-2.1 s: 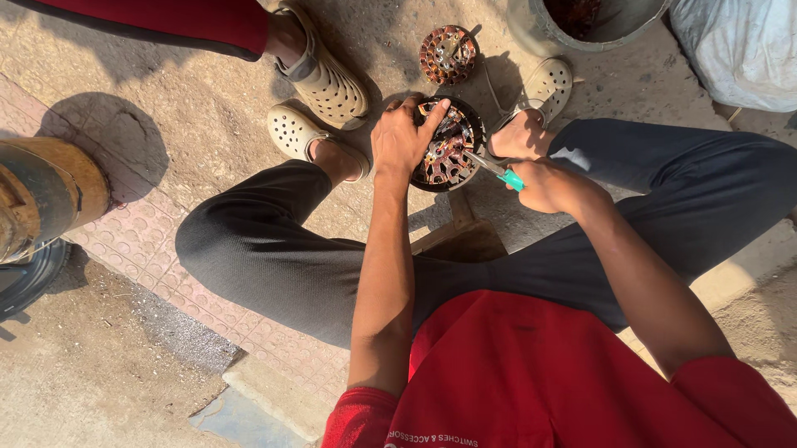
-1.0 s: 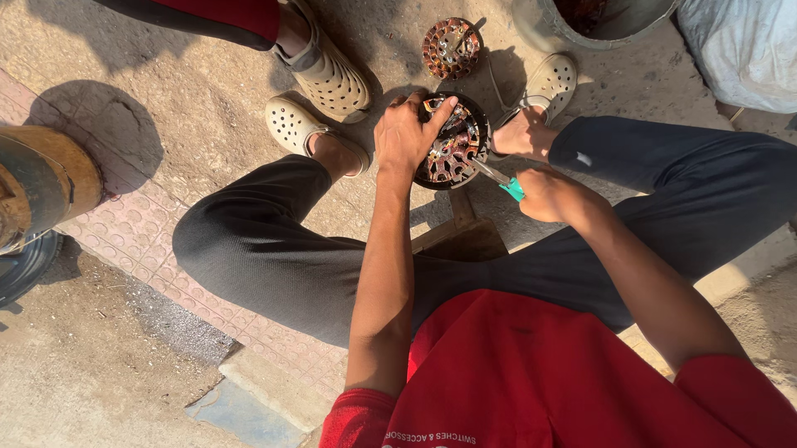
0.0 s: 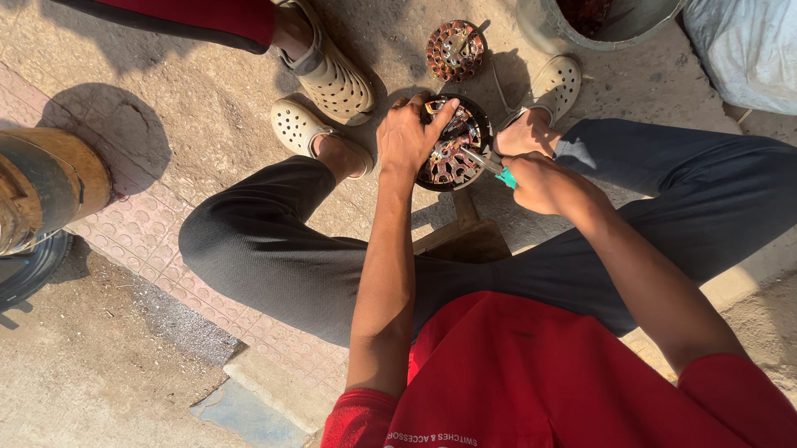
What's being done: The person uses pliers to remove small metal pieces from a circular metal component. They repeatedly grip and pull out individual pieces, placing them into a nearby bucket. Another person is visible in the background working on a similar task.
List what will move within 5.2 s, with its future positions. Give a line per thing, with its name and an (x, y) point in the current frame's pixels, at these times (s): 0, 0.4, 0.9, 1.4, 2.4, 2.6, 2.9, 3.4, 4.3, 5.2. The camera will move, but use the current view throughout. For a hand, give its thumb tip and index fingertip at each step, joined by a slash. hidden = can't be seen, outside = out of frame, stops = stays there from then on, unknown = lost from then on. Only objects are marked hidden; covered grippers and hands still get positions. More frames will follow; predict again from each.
needle-nose pliers with teal handles: (498, 171) (503, 173) (493, 164) (495, 162) (491, 151) (489, 156) (495, 158) (496, 155) (499, 157) (549, 131)
round slotted metal motor stator: (447, 143) (450, 139) (449, 135) (450, 136) (453, 123) (451, 134) stops
left hand: (458, 102)/(429, 98) (458, 100)/(429, 95) (466, 110)/(427, 89) (467, 110)/(429, 89) (467, 97)/(436, 77) (460, 101)/(433, 87) (469, 107)/(433, 84) (470, 107)/(429, 87) (467, 101)/(421, 87) (462, 105)/(420, 93)
right hand: (523, 184)/(506, 164) (510, 203)/(488, 182) (497, 185)/(493, 150) (503, 178)/(493, 140) (515, 176)/(508, 167) (507, 186)/(511, 178) (506, 181)/(510, 173) (508, 173)/(508, 151) (494, 169)/(497, 180) (543, 152)/(550, 137)

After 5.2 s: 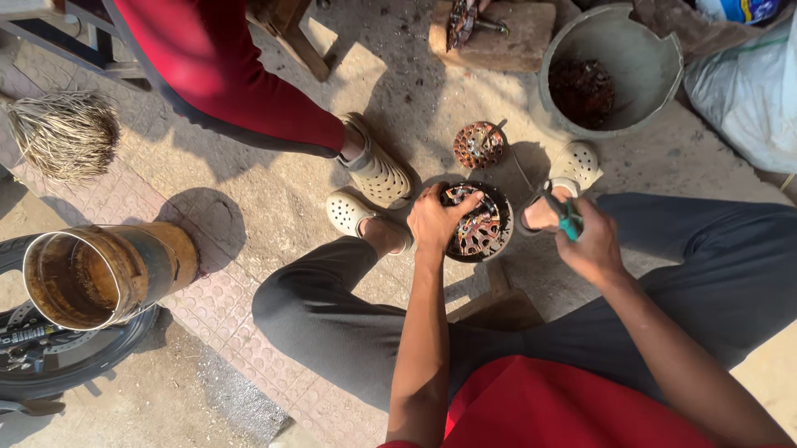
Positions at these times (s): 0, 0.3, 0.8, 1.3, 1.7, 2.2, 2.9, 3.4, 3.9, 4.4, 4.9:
needle-nose pliers with teal handles: (562, 213) (600, 199) (607, 148) (544, 219) (524, 221) (516, 218) (530, 214) (617, 134) (553, 193) (537, 215) (531, 218)
left hand: (479, 196)/(445, 187) (482, 197)/(449, 190) (484, 193)/(449, 185) (477, 190)/(450, 187) (479, 192)/(451, 187) (480, 190)/(453, 184) (482, 191)/(457, 185) (482, 191)/(454, 185) (470, 186)/(446, 182) (460, 195)/(438, 195) (470, 193)/(441, 177)
right hand: (559, 231)/(563, 218) (584, 231)/(572, 210) (599, 157)/(591, 152) (569, 231)/(544, 224) (558, 231)/(532, 223) (539, 227)/(533, 207) (530, 237)/(519, 245) (596, 165)/(586, 143) (558, 210)/(549, 211) (567, 227)/(547, 211) (556, 218)/(534, 203)

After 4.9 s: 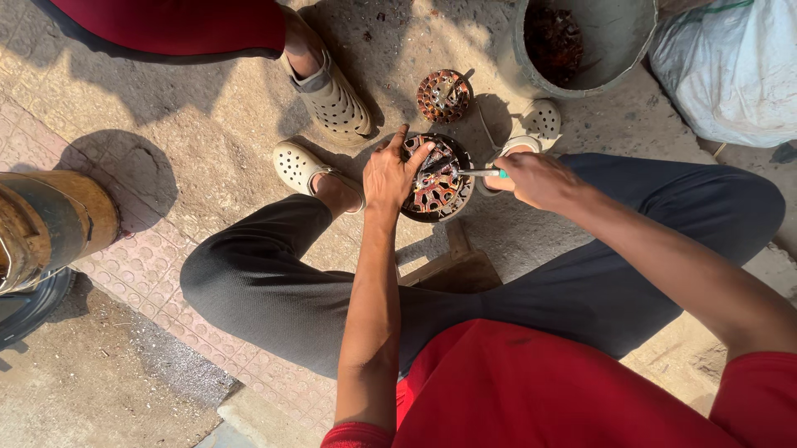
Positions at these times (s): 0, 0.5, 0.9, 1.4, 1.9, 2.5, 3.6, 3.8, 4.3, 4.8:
needle-nose pliers with teal handles: (493, 173) (488, 172) (495, 176) (489, 185) (608, 86) (510, 180) (486, 184) (485, 179) (482, 185) (484, 173)
round slotted metal motor stator: (432, 175) (429, 170) (430, 171) (431, 171) (435, 170) (433, 168) (440, 165) stops
left hand: (433, 143)/(401, 124) (444, 149)/(410, 128) (445, 152)/(414, 133) (446, 152)/(415, 130) (416, 134)/(413, 139) (449, 153)/(445, 168) (434, 124)/(410, 117) (437, 122)/(411, 114) (442, 123)/(413, 122) (437, 124)/(411, 136)
right hand: (519, 174)/(497, 158) (491, 178)/(495, 165) (508, 200)/(489, 193) (514, 191)/(496, 173) (577, 125)/(567, 95) (521, 209)/(505, 200) (498, 196)/(498, 182) (487, 192)/(489, 178) (499, 206)/(500, 191) (499, 180)/(498, 163)

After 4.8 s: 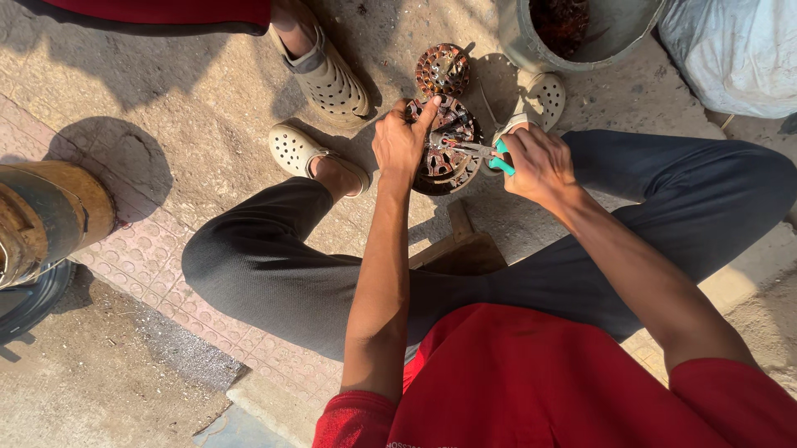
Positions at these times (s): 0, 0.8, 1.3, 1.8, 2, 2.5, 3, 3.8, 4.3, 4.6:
needle-nose pliers with teal handles: (489, 153) (494, 160) (484, 169) (586, 100) (602, 71) (514, 167) (514, 153) (499, 145) (498, 176) (530, 154)
left hand: (440, 102)/(413, 116) (419, 100)/(399, 98) (428, 104)/(409, 80) (424, 106)/(411, 86) (425, 110)/(412, 91) (434, 112)/(423, 91) stops
right hand: (505, 159)/(504, 142) (487, 162)/(488, 187) (488, 204)/(484, 193) (562, 133)/(550, 112) (567, 114)/(559, 87) (531, 188)/(515, 179) (548, 172)/(537, 166) (519, 158)/(508, 128) (479, 185)/(487, 199) (519, 194)/(502, 175)

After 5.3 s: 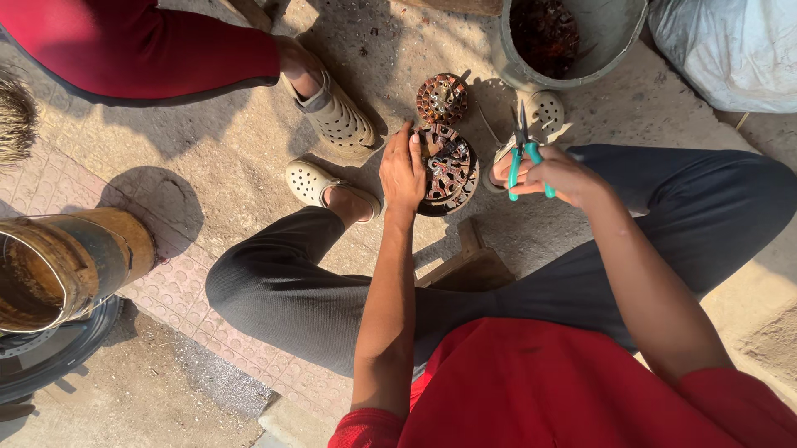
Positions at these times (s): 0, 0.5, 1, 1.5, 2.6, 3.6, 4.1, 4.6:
needle-nose pliers with teal handles: (523, 146) (467, 193) (468, 191) (469, 181) (472, 179) (495, 177) (637, 122) (533, 189)
left hand: (412, 133)/(407, 121) (414, 134)/(409, 123) (415, 133)/(410, 125) (414, 135)/(410, 126) (414, 130)/(404, 119) (419, 127)/(410, 127) (424, 127)/(414, 129) (430, 125)/(420, 125)
right hand: (526, 182)/(506, 168) (474, 220)/(466, 215) (464, 200)/(470, 203) (462, 192)/(467, 203) (469, 215)/(482, 166) (491, 210)/(498, 161) (611, 167)/(606, 127) (534, 215)/(518, 191)

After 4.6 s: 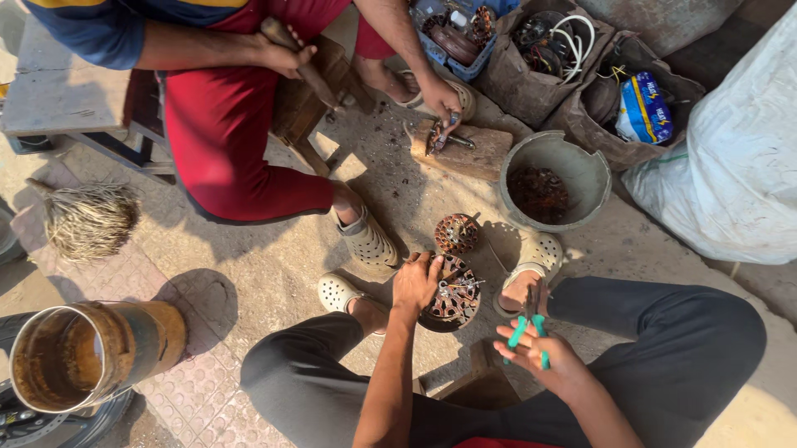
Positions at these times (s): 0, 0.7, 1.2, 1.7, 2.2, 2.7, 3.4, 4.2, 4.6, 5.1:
needle-nose pliers with teal handles: (530, 319) (647, 272) (643, 284) (621, 286) (574, 296) (503, 322) (478, 317) (469, 307) (465, 316) (472, 312)
left hand: (439, 256)/(431, 256) (445, 286)/(442, 286) (448, 289)/(457, 263) (456, 290)/(456, 279) (451, 297)/(450, 271) (453, 279)/(453, 269) (437, 278)/(439, 267) (431, 260)/(432, 257) (434, 260)/(421, 250) (437, 259)/(426, 250)
right hand: (532, 343)/(519, 320) (603, 298)/(636, 253) (602, 309)/(628, 267) (585, 315)/(604, 272) (556, 331)/(560, 287) (507, 350)/(494, 317) (484, 342)/(486, 300) (463, 321)/(464, 315) (463, 332)/(454, 321) (469, 327)/(457, 316)

